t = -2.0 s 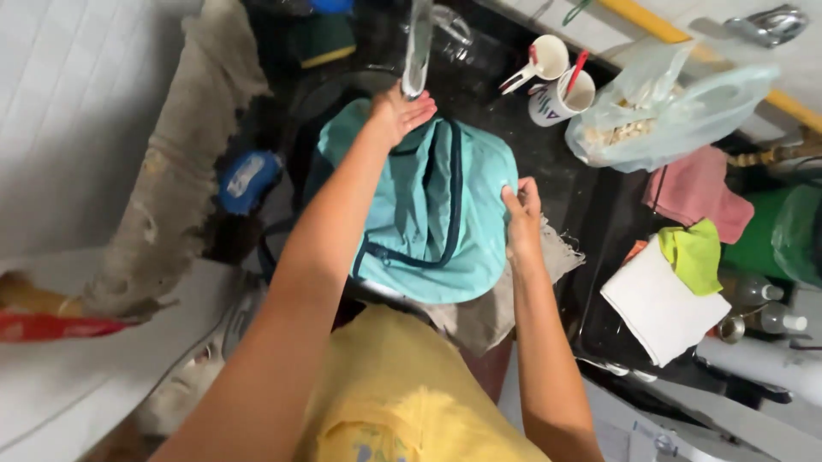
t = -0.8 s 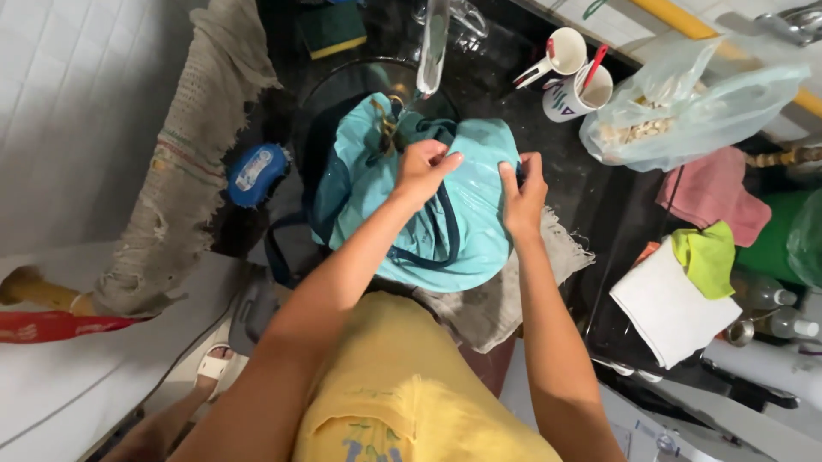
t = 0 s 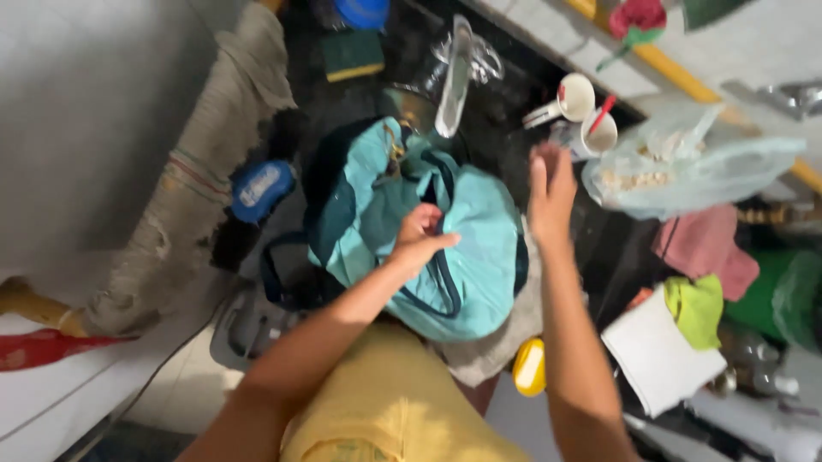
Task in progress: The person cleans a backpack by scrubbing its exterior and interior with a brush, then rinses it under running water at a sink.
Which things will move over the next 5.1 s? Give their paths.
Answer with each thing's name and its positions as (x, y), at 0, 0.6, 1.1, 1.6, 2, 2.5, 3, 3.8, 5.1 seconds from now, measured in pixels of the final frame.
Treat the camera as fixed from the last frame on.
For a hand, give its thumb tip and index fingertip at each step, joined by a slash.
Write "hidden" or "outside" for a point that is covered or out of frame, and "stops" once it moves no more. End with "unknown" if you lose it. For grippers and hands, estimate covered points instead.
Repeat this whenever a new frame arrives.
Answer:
turquoise backpack: (417, 234) (409, 232) (418, 242) (404, 230) (413, 232) (421, 234) (417, 242) (406, 222) (391, 237)
white soap bar: (529, 367) (529, 367) (529, 367) (529, 367) (535, 368) (513, 327) (480, 265) hidden hidden
left hand: (462, 235)/(442, 212) (456, 242)/(436, 225) (474, 206)/(458, 209) (415, 193)/(408, 196) (428, 187)/(420, 191) (434, 188)/(422, 191) (506, 259)/(498, 246) (443, 210)/(441, 188) (424, 203)/(427, 201)
right hand: (538, 159)/(534, 151) (484, 199)/(509, 195) (503, 236)/(508, 245) (573, 294)/(571, 287) (535, 371)/(549, 366) (533, 351)/(542, 346) (531, 264)/(520, 238) (466, 214)/(472, 194) (465, 261)/(475, 238)

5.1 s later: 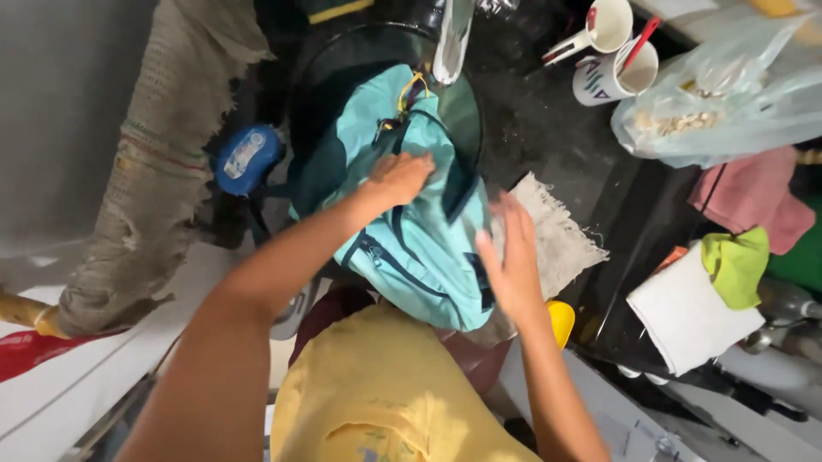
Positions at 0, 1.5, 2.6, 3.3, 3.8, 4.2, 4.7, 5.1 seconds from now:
turquoise backpack: (396, 203) (434, 196) (441, 183) (447, 168) (459, 181) (459, 181) (459, 181) (447, 164)
white soap bar: hidden (476, 207) (546, 263) (446, 232) (417, 116) (443, 63) (447, 123) (450, 169)
left hand: (431, 163)/(434, 161) (488, 219)/(469, 213) (538, 256)/(553, 225) (466, 260)/(470, 242) (430, 90)/(430, 82) (448, 30)/(448, 24) (437, 136)/(433, 135) (488, 234)/(500, 217)
right hand: (474, 233)/(486, 207) (555, 192)/(546, 179) (551, 210)/(536, 198) (566, 235)/(559, 231) (507, 41)/outside outside (510, 222)/(492, 188) (512, 162)/(514, 161)

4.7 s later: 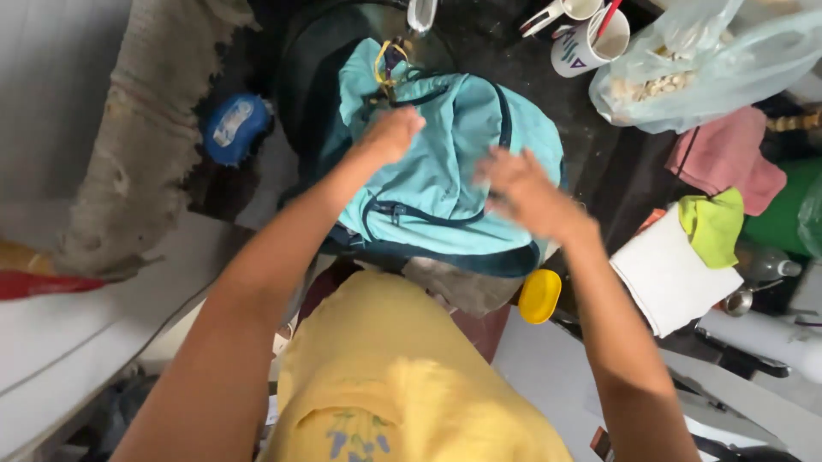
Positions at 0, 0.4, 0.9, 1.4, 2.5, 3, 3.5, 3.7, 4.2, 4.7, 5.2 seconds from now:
turquoise backpack: (443, 164) (435, 152) (435, 148) (439, 151) (450, 157) (443, 147) (437, 143) (457, 143) (462, 153) (459, 122) (461, 165)
blue scrub brush: (236, 128) (236, 128) (236, 128) (236, 128) (236, 128) (242, 123) (525, 161) (470, 204) (531, 111) (542, 175) (537, 122)
white soap bar: (433, 109) (437, 151) (442, 201) hidden (547, 298) (541, 294) stops
left hand: (424, 122)/(420, 123) (477, 213)/(488, 196) (445, 211)/(461, 197) (413, 176)/(426, 158) (470, 248)/(483, 200) (291, 131)/(262, 82) (525, 179)/(536, 136) (476, 215)/(501, 186) (554, 187)/(570, 157) (551, 168)/(580, 160) (539, 178)/(574, 166)
right hand: (496, 195)/(477, 163) (496, 143)/(499, 142) (500, 143)/(500, 139) (497, 148)/(500, 145) (557, 297)/(559, 284) (494, 229)/(490, 232) (558, 191)/(540, 177) (575, 191)/(550, 168) (570, 176)/(542, 151) (567, 181)/(535, 157) (561, 186)/(529, 163)

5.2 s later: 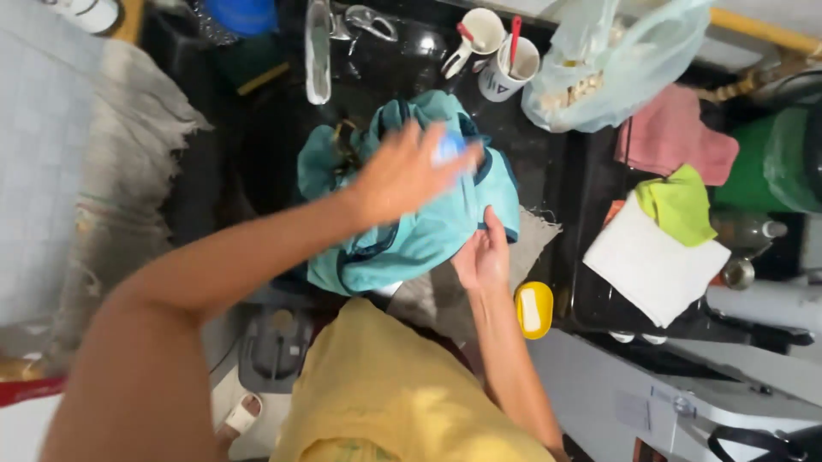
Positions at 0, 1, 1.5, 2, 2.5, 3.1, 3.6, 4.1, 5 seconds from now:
turquoise backpack: (408, 199) (407, 199) (397, 194) (399, 212) (399, 212) (399, 212) (399, 212) (382, 196) (386, 206)
blue scrub brush: (446, 149) (465, 156) (476, 197) (352, 166) (325, 145) (327, 112) (301, 123) (477, 173) (422, 126)
chrome faucet handle: (371, 22) (371, 22) (362, 15) (355, 10) (350, 6) (346, 1) (368, 14) stops
left hand: (462, 198)/(484, 181) (492, 189)/(480, 176) (471, 203)/(488, 159) (368, 149)/(353, 133) (303, 129)/(344, 127) (306, 93)/(343, 98) (320, 133)/(294, 101) (475, 183)/(478, 139) (434, 132)/(421, 108)
right hand: (487, 200)/(457, 185) (499, 206)/(475, 188) (489, 221)/(463, 202) (477, 296)/(465, 302) (377, 41)/outside (369, 38)/outside (521, 209)/(507, 209) (459, 205)/(479, 162) (489, 173)/(467, 172)

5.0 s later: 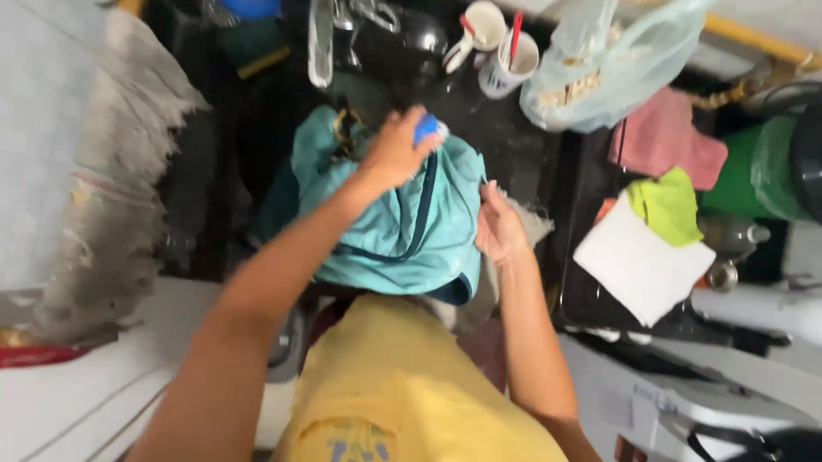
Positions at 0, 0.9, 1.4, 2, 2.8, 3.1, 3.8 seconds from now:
blue scrub brush: (425, 131) (444, 184) (451, 188) (453, 179) (459, 141) (416, 129) (402, 170)
left hand: (436, 137)/(425, 113) (440, 176)/(429, 144) (460, 211)/(465, 164) (463, 213)/(470, 162) (470, 176)/(456, 139) (436, 151)/(410, 117) (417, 154)/(404, 139)
right hand: (488, 179)/(467, 177) (438, 220)/(459, 215) (448, 241)/(471, 234) (446, 240)/(470, 232) (526, 197)/(467, 187) (515, 187)/(469, 193) (482, 258)/(462, 241)

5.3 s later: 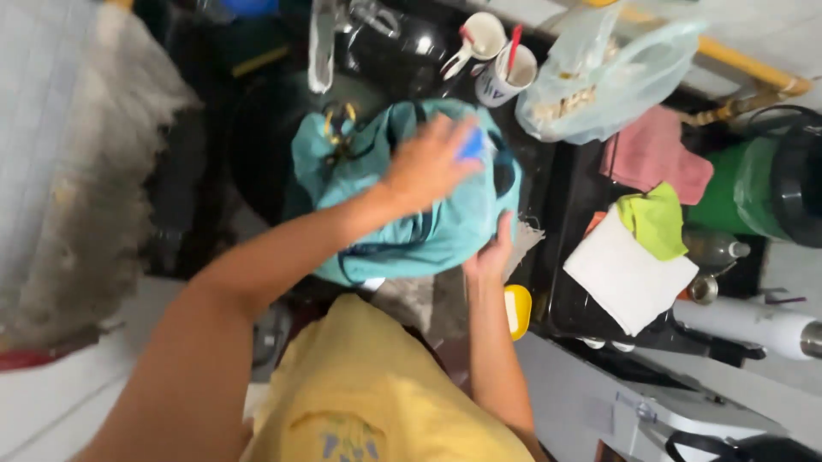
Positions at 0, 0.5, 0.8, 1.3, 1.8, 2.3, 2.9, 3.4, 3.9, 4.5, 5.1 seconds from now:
turquoise backpack: (401, 193) (396, 190) (403, 205) (395, 206) (382, 209) (380, 218) (372, 223) (358, 211) (366, 213) (342, 207) (351, 216)
blue scrub brush: (469, 146) (481, 158) (414, 129) (418, 172) (434, 227) (430, 171) (391, 182) (431, 182) (352, 212) (337, 212) (376, 172)
frayed gray rag: (443, 293) (443, 293) (443, 293) (443, 293) (443, 293) (443, 293) (443, 293) (443, 293) (443, 293) (474, 225) (474, 165)
left hand: (474, 172)/(474, 133) (483, 184)/(489, 140) (424, 148)/(421, 111) (430, 160)/(418, 142) (450, 232)/(433, 195) (443, 194)/(427, 153) (409, 194)/(401, 170) (432, 187)/(422, 152) (377, 205)/(362, 185) (360, 218)/(332, 186) (398, 182)/(365, 149)
right hand: (507, 210)/(481, 196) (503, 211)/(481, 194) (499, 234)/(479, 219) (514, 157)/(508, 151) (470, 154)/(456, 161) (474, 182)/(463, 177) (454, 184)/(459, 194) (439, 218)/(436, 200) (471, 205)/(449, 215) (421, 246)/(443, 216) (437, 168)/(438, 182)

